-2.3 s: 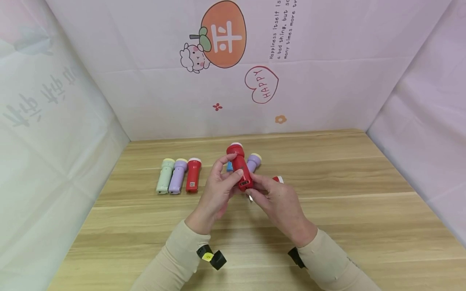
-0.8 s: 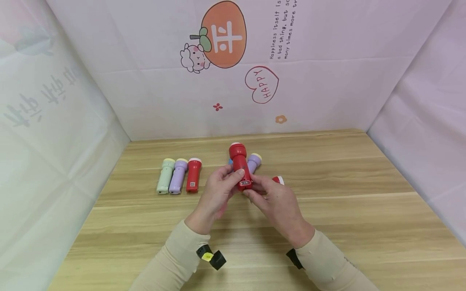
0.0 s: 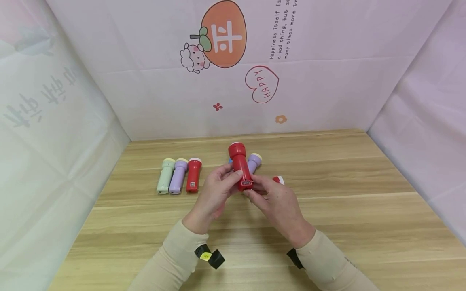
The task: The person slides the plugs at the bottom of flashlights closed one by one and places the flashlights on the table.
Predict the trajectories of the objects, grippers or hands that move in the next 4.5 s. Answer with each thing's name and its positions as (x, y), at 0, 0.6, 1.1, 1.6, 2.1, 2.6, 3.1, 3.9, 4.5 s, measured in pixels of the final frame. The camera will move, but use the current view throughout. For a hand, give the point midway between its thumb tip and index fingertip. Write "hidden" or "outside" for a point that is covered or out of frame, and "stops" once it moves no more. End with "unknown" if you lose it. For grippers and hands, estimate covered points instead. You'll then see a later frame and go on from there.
dark red flashlight: (241, 167) (241, 167) (239, 167) (231, 168) (222, 167) (217, 170) (213, 172) (208, 174) (207, 175)
left hand: (246, 167) (244, 167) (242, 168) (235, 167) (226, 167) (221, 173) (218, 179) (212, 178) (211, 179)
right hand: (250, 187) (251, 188) (252, 187) (263, 180) (270, 180) stops

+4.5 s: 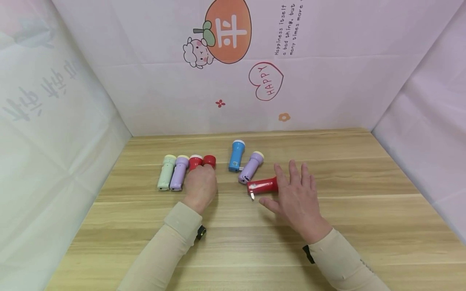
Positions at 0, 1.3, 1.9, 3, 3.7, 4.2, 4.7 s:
left hand: (212, 177) (212, 176) (219, 169) (240, 156) (243, 155) (246, 157) (249, 159)

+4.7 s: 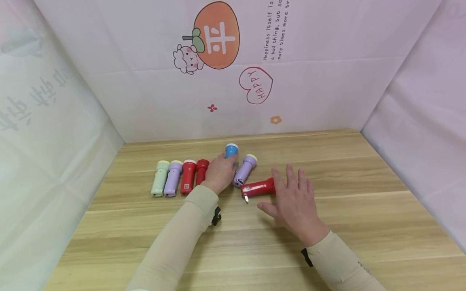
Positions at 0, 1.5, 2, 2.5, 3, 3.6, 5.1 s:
blue flashlight: (229, 159) (227, 162) (226, 162) (225, 160) (224, 160) (227, 161) (239, 166)
left hand: (242, 161) (237, 164) (236, 163) (234, 159) (230, 156) (228, 157) (245, 165)

